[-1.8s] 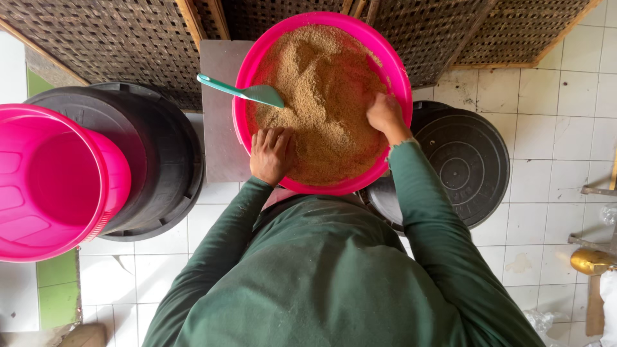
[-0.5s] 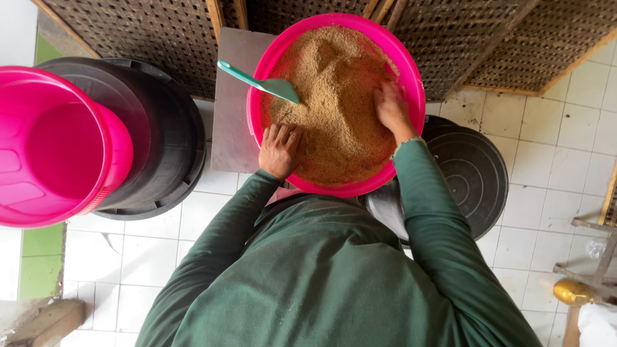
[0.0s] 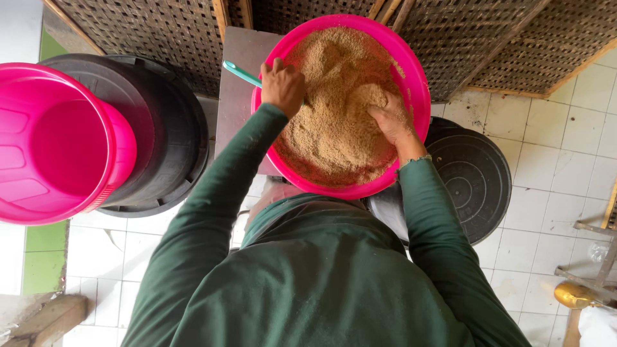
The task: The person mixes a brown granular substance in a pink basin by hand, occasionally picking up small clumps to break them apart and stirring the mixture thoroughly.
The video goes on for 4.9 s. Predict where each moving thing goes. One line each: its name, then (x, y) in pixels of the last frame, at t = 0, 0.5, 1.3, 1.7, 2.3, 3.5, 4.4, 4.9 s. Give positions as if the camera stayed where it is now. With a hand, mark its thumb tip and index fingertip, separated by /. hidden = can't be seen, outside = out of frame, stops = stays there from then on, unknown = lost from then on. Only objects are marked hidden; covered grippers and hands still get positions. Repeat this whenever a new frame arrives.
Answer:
teal plastic rice paddle: (253, 80) (253, 80) (253, 80) (253, 80) (253, 80) (301, 78) (313, 85) (313, 85)
brown granular mixture: (337, 106) (344, 106) (343, 104) (344, 100) (346, 102) (350, 107) (347, 105) (356, 110)
left hand: (294, 82)/(292, 88) (298, 79)/(296, 80) (310, 130)/(309, 128) (296, 123)/(301, 114) (291, 125)/(298, 118) (290, 97)/(293, 90) (292, 103)/(290, 96) (300, 104)/(293, 80)
right hand: (367, 106)/(385, 87) (389, 114)/(393, 101) (379, 109)/(377, 89) (370, 98)/(374, 105) (382, 138)/(393, 130) (370, 122)/(365, 104) (396, 137)/(395, 128) (400, 148)/(396, 139)

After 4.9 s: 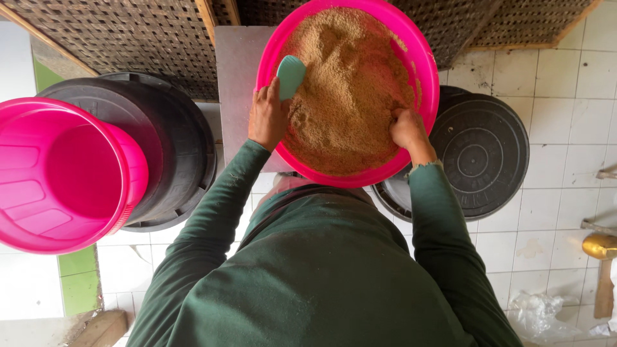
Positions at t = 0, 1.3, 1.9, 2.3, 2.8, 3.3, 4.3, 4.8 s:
teal plastic rice paddle: (286, 87) (293, 118) (291, 100) (350, 90) (484, 107) (447, 172) hidden hidden
brown granular mixture: (345, 92) (332, 88) (328, 89) (342, 90) (342, 90) (342, 90) (337, 107) (336, 105)
left hand: (286, 99)/(273, 76) (279, 140)/(283, 128) (278, 132)/(273, 116) (334, 125)/(330, 112) (341, 129)/(342, 111) (303, 133)/(301, 121) (282, 122)/(274, 100) (280, 115)/(273, 95)
right hand: (397, 123)/(391, 114) (390, 91)/(392, 90) (371, 92)/(373, 83) (349, 117)/(341, 116) (469, 115)/(463, 117) (452, 163)/(455, 168) (362, 52)/(371, 56) (352, 95)/(366, 80)

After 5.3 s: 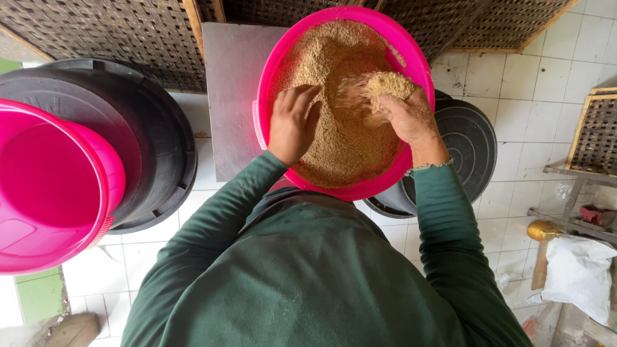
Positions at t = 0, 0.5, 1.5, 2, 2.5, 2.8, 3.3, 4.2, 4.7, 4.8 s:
left hand: (319, 104)/(316, 86) (364, 106)/(367, 87) (356, 110)/(359, 100) (330, 85)/(333, 83) (309, 62)/(287, 57) (323, 66)/(306, 69) (296, 91)/(283, 74) (301, 89)/(299, 79) (336, 90)/(343, 68) (344, 90)/(352, 70)
right hand: (381, 98)/(381, 76) (369, 87)/(364, 77) (363, 101)/(361, 91) (371, 100)/(365, 88) (375, 68)/(380, 73) (369, 72)/(366, 73) (384, 99)/(382, 91) (370, 98)/(363, 100) (364, 96)/(364, 89) (363, 98)/(366, 90)

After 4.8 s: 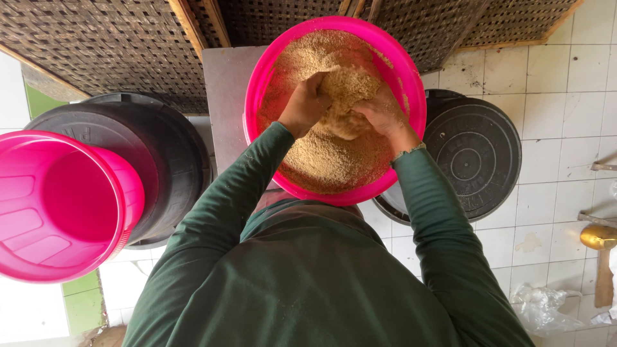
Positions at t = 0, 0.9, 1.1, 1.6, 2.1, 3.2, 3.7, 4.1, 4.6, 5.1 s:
small brown clumps: hidden hidden hidden hidden hidden hidden (373, 76) (359, 79) hidden hidden
left hand: (328, 99)/(335, 79) (330, 102)/(333, 79) (330, 101)/(335, 83) (323, 98)/(332, 83) (331, 91)/(337, 78) (333, 88)/(335, 80) (336, 91)/(322, 55) (345, 105)/(342, 65) (337, 122)/(331, 113) (338, 105)/(339, 101)
right hand: (356, 105)/(361, 97) (357, 98)/(362, 92) (366, 94)/(370, 100) (371, 113)/(366, 95) (357, 98)/(360, 88) (367, 96)/(372, 76) (375, 84)/(381, 73) (369, 77)/(371, 71) (359, 106)/(360, 101) (357, 112)/(355, 107)

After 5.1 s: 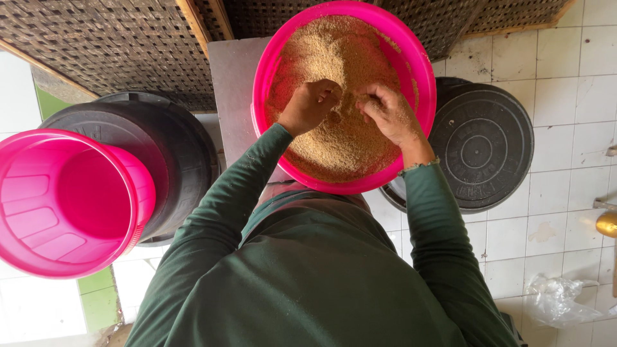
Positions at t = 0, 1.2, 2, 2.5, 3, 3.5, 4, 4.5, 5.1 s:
brown granular mixture: (343, 100) (343, 100) (343, 100) (343, 100) (343, 100) (343, 100) (340, 114) (337, 109) (338, 117)
small brown clumps: hidden hidden (303, 111) hidden hidden hidden (98, 195) stops
left hand: (339, 96)/(341, 92) (331, 86)/(332, 73) (343, 77)/(359, 82) (356, 103)/(356, 98) (98, 160)/(95, 151) (67, 200)/(50, 205) (313, 89)/(293, 76) (332, 99)/(320, 85) (308, 78)/(298, 60)
right hand: (359, 103)/(357, 98) (380, 82)/(373, 86) (349, 96)/(346, 86) (364, 105)/(371, 97) (379, 105)/(386, 99) (384, 80)/(398, 72) (345, 67)/(364, 68) (360, 93)/(356, 87) (353, 50)/(355, 38)

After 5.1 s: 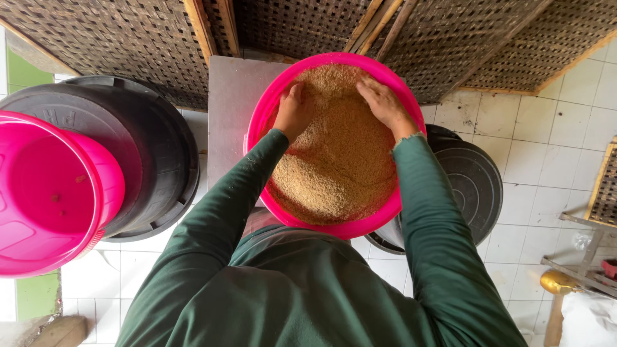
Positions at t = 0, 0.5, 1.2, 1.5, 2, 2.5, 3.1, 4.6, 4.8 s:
brown granular mixture: (332, 145) (330, 140) (332, 141) (333, 144) (336, 136) (324, 135) (326, 134) stops
left hand: (308, 101)/(301, 82) (324, 123)/(322, 103) (339, 134)/(340, 111) (350, 129)/(352, 117) (347, 116)/(346, 111) (292, 124)/(292, 123) (302, 110)/(300, 102) (307, 120)/(305, 115) (319, 122)/(319, 115)
right hand: (357, 86)/(360, 73) (338, 118)/(340, 116) (358, 130)/(355, 116) (358, 124)/(351, 113) (363, 123)/(361, 126) (334, 85)/(348, 91) (361, 107)/(358, 93) (371, 116)/(369, 107) (365, 116)/(360, 112)

